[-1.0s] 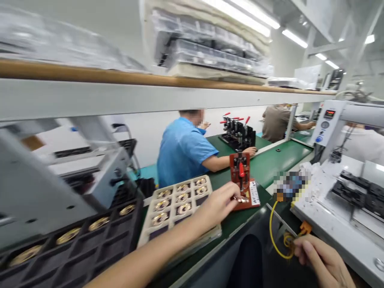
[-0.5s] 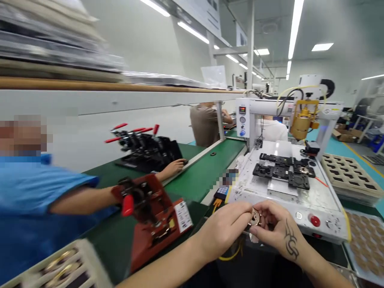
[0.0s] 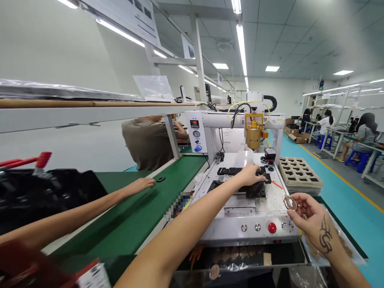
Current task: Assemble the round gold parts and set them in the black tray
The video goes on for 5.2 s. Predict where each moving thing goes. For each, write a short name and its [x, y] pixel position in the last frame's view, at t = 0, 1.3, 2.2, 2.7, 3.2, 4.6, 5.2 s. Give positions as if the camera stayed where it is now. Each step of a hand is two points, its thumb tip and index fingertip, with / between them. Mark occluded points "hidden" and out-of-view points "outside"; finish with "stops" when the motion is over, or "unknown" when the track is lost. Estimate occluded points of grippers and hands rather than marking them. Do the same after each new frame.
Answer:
round gold case: [290, 203] [259, 177] [250, 173] stops
round gold case: [262, 174] [216, 195] outside outside outside outside outside
thin bronze disc: hidden hidden hidden hidden [243, 273] outside outside
left hand: [264, 177]/[262, 173] [223, 201]/[223, 194] outside outside/[213, 287] outside/[220, 282] outside/[214, 286] outside/[217, 286]
right hand: [287, 209]/[290, 200] [259, 177]/[260, 178] [232, 275]/[224, 273] outside [243, 270]/[242, 267] outside outside

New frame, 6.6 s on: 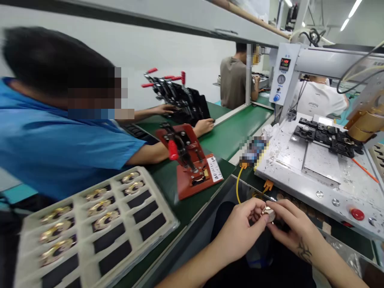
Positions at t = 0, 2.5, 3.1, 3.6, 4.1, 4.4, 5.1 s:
round gold case: [268, 214] [199, 178] stops
round gold case: [199, 178] outside outside outside hidden hidden hidden
round gold case: [106, 220] [106, 220] [106, 220] [107, 206] [283, 191] [350, 186] outside
thin bronze disc: [269, 214] [192, 184] [192, 184] [192, 184] hidden hidden hidden
red-handled toggle press lever: [173, 150] [159, 103] [176, 148] stops
left hand: [271, 216]/[272, 217] outside [11, 263]/[4, 256] [121, 205]/[112, 212] [283, 194]/[286, 198] [332, 168]/[350, 155] [353, 156]/[349, 151]
right hand: [271, 224]/[263, 206] [141, 81]/[144, 87] [205, 190]/[193, 183] [242, 204]/[237, 199] [274, 202]/[274, 185] [342, 191]/[344, 181] outside

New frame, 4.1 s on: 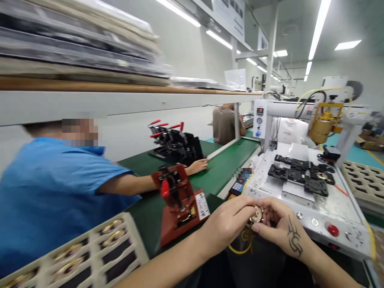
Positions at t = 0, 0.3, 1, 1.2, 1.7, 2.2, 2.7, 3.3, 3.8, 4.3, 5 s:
round gold case: [322, 176] [322, 176] [322, 168] [324, 165] [303, 166] [289, 191] [295, 257] [297, 268] [296, 266] [301, 252] [284, 252]
round gold case: [256, 214] [316, 202] [381, 204] [351, 184] [319, 172] [320, 172] [318, 163] stops
thin bronze disc: hidden hidden hidden hidden hidden hidden hidden hidden hidden [329, 269] [304, 259]
left hand: [253, 216]/[258, 220] [299, 188]/[308, 175] [325, 175]/[322, 170] [329, 171]/[326, 168] [306, 174]/[307, 169] [287, 201]/[291, 192] [293, 269]/[298, 254] [296, 281]/[305, 270] [294, 278]/[303, 270] [300, 261]/[305, 249] [282, 245]/[288, 244]
right hand: [250, 227]/[251, 211] [310, 208]/[312, 198] [373, 205]/[374, 198] [345, 183]/[348, 182] [317, 174]/[318, 173] [318, 171]/[321, 172] [353, 236]/[364, 240] [311, 257]/[306, 250] [315, 286]/[305, 280] [330, 266]/[324, 257] [305, 252]/[309, 266]

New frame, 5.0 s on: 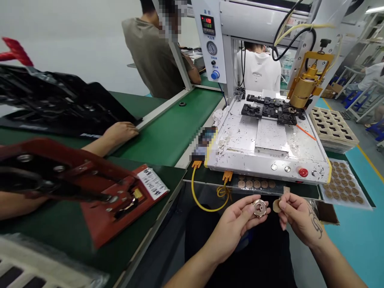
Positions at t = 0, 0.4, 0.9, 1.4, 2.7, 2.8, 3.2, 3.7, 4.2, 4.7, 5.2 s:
round gold case: [259, 208] [258, 211] [258, 211] [259, 213] [244, 205] [243, 206] [226, 208] [202, 189] [162, 187] [147, 183] [112, 212]
round gold case: [125, 206] [125, 206] [125, 206] [125, 206] [125, 206] [125, 206] [125, 206] [125, 206] [125, 206] [111, 208] outside
thin bronze disc: hidden hidden hidden hidden hidden hidden hidden [97, 221] [97, 221] [97, 215] outside
thin bronze disc: [277, 206] [270, 211] [262, 211] [260, 213] [244, 205] [243, 206] [226, 208] [202, 189] [162, 187] [147, 183] [112, 212]
left hand: [257, 205]/[262, 198] [253, 209]/[260, 199] [254, 210]/[261, 199] [255, 213]/[263, 200] [244, 210]/[243, 212] [241, 210]/[241, 213] [213, 221]/[216, 217] unknown
right hand: [279, 201]/[281, 208] [271, 205]/[276, 215] [265, 206]/[269, 214] [262, 208]/[266, 217] [244, 207]/[246, 201] [244, 207]/[244, 196] [230, 218]/[213, 207] [196, 201]/[189, 186] [157, 197]/[149, 190] [130, 200]/[137, 194] [94, 213]/[122, 200]

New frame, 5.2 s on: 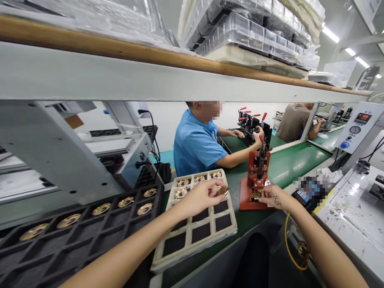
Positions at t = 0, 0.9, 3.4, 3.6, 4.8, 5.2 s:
round gold case: [221, 190] [243, 210] [120, 224] [120, 224] hidden hidden
round gold case: [180, 205] [180, 205] [183, 200] [227, 193] hidden hidden
thin bronze disc: [221, 190] [243, 209] [120, 224] [120, 224] hidden hidden
red-handled toggle press lever: [262, 138] [264, 168] stops
left hand: [225, 196]/[224, 191] [239, 218]/[248, 207] [191, 197]/[185, 200] [224, 193]/[222, 196] outside outside
right hand: [258, 190]/[264, 192] [269, 189]/[260, 177] unknown

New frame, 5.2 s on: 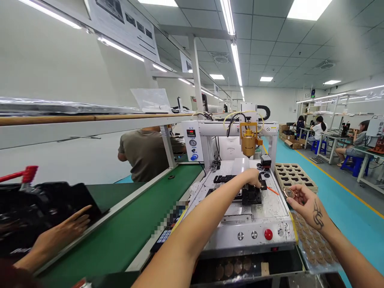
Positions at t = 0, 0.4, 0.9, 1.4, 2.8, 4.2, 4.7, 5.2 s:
round gold case: [260, 177] [251, 168] [215, 209] [214, 240] outside outside outside outside
round gold case: [290, 194] [261, 182] [255, 184] [246, 180] stops
left hand: [264, 182]/[262, 178] [256, 175]/[256, 170] [214, 219]/[220, 209] [209, 250]/[217, 234] outside outside/[226, 283] outside/[224, 285] outside/[226, 284]
right hand: [286, 197]/[288, 192] [259, 184]/[262, 183] [256, 184]/[258, 185] [267, 179]/[267, 179] outside [243, 282]/outside outside outside

